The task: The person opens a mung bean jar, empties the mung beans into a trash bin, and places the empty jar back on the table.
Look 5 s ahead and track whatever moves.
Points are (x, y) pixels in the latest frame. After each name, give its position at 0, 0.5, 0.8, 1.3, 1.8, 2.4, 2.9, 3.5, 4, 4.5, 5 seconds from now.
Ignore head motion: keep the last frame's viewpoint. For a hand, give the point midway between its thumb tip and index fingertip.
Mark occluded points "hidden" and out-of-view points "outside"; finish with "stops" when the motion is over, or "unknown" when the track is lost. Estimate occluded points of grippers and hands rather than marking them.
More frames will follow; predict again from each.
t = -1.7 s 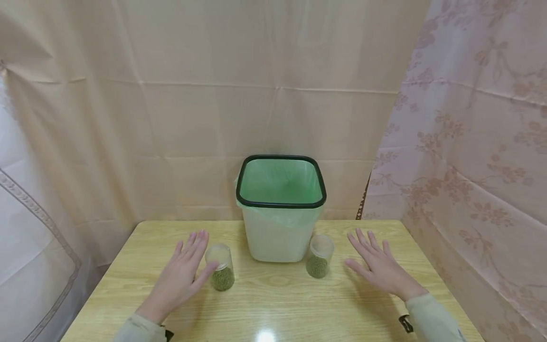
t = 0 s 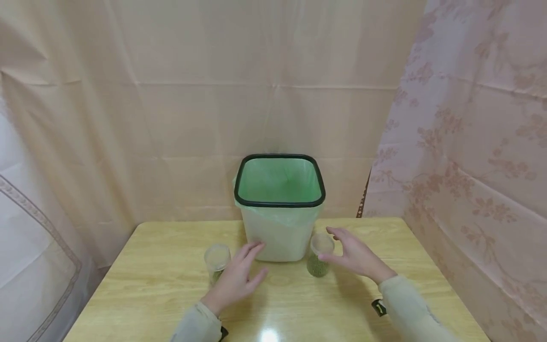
clear plastic jar of mung beans: (320, 258) (320, 258) (319, 259) (319, 259) (313, 263) (306, 266) (301, 267) (295, 269) (293, 270) (288, 272) (283, 274)
translucent round jar lid: (322, 243) (322, 243) (323, 244) (322, 244) (318, 247) (313, 250) (310, 252) (305, 256) (304, 256) (302, 258) (300, 262)
left hand: (267, 255) (271, 261) (274, 263) (278, 265) (284, 266) (296, 269) (301, 269) (300, 270) (297, 272) (291, 273) (287, 276)
right hand: (324, 241) (321, 241) (319, 244) (318, 245) (313, 249) (309, 251) (307, 252) (301, 256) (300, 257) (299, 259) (296, 262)

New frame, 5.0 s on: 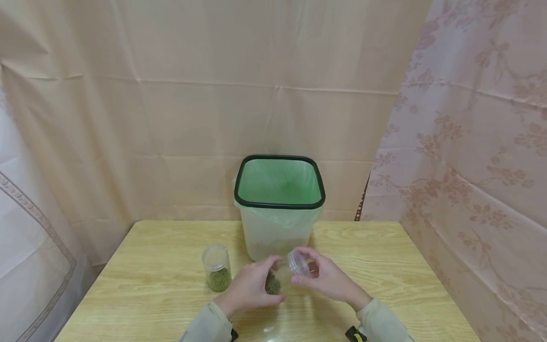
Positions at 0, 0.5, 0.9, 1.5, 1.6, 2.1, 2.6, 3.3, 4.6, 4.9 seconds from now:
clear plastic jar of mung beans: (281, 276) (278, 278) (278, 279) (279, 279) (279, 279) (278, 281) (278, 283) stops
translucent round jar lid: (298, 264) (296, 267) (296, 269) (298, 271) (298, 271) (297, 274) stops
left hand: (286, 278) (283, 281) (280, 279) (280, 280) (280, 280) (280, 284) (279, 285) (279, 287) stops
right hand: (294, 263) (298, 260) (300, 254) (296, 262) (295, 264) (293, 268) (293, 269) (293, 271) (291, 267) (291, 273)

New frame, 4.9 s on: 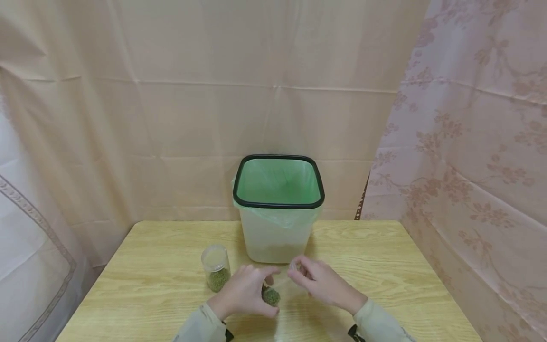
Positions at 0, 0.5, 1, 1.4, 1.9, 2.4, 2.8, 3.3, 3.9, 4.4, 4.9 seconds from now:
right hand: (290, 273) (289, 279) (290, 279) (295, 257) (291, 273) (290, 274) (289, 276) (290, 266) (286, 271) (285, 275) (287, 278)

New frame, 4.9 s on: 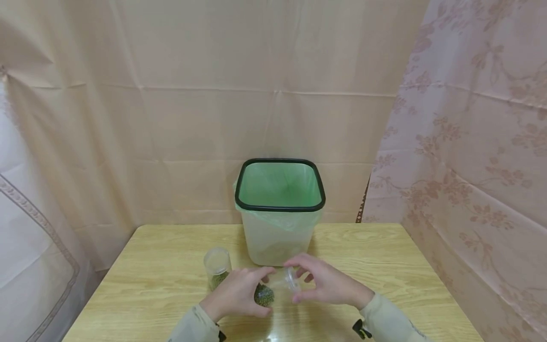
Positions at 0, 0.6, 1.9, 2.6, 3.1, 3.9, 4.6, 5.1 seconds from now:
translucent round jar lid: (293, 280) (295, 280) (297, 282) (296, 282) (295, 281) (296, 281) (299, 280) (305, 279)
right hand: (289, 281) (293, 259) (291, 280) (292, 282) (293, 279) (293, 281) (297, 281) (301, 278)

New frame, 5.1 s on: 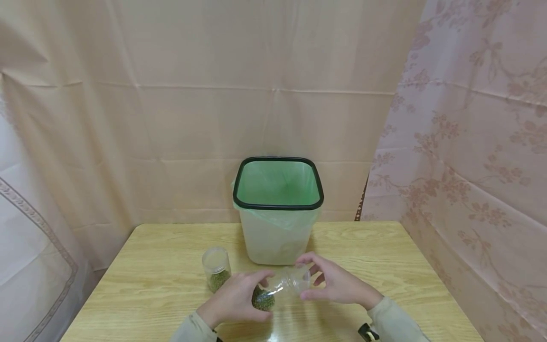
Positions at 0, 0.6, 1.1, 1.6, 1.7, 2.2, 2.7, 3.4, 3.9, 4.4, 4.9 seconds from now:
translucent round jar lid: (303, 277) (308, 275) (312, 275) (322, 272) (324, 272) (330, 272) (334, 272) stops
right hand: (300, 277) (305, 273) (310, 273) (320, 268) (322, 267) (329, 269) (333, 270) (335, 273) (335, 274) (334, 272) (331, 255)

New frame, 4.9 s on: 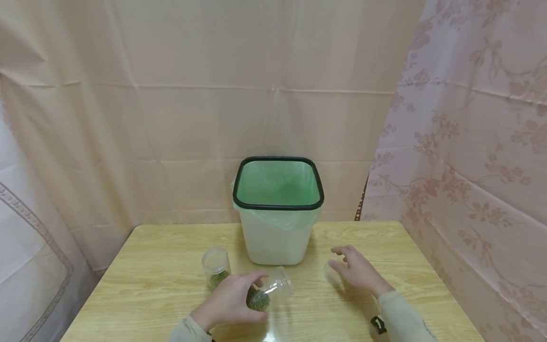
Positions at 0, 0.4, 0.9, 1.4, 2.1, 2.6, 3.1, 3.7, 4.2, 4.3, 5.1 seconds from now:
clear plastic jar of mung beans: (268, 290) (266, 287) (258, 273) (248, 258) (237, 230) (233, 213) (227, 194) (226, 185) (230, 177) (231, 176) (235, 174)
left hand: (269, 295) (267, 291) (261, 276) (250, 260) (241, 233) (235, 215) (226, 197) (225, 187) (229, 178) (230, 177) (233, 174)
right hand: (331, 255) (329, 251) (329, 241) (328, 236) (326, 214) (325, 202) (321, 191) (314, 188) (315, 186) (316, 186) (317, 191)

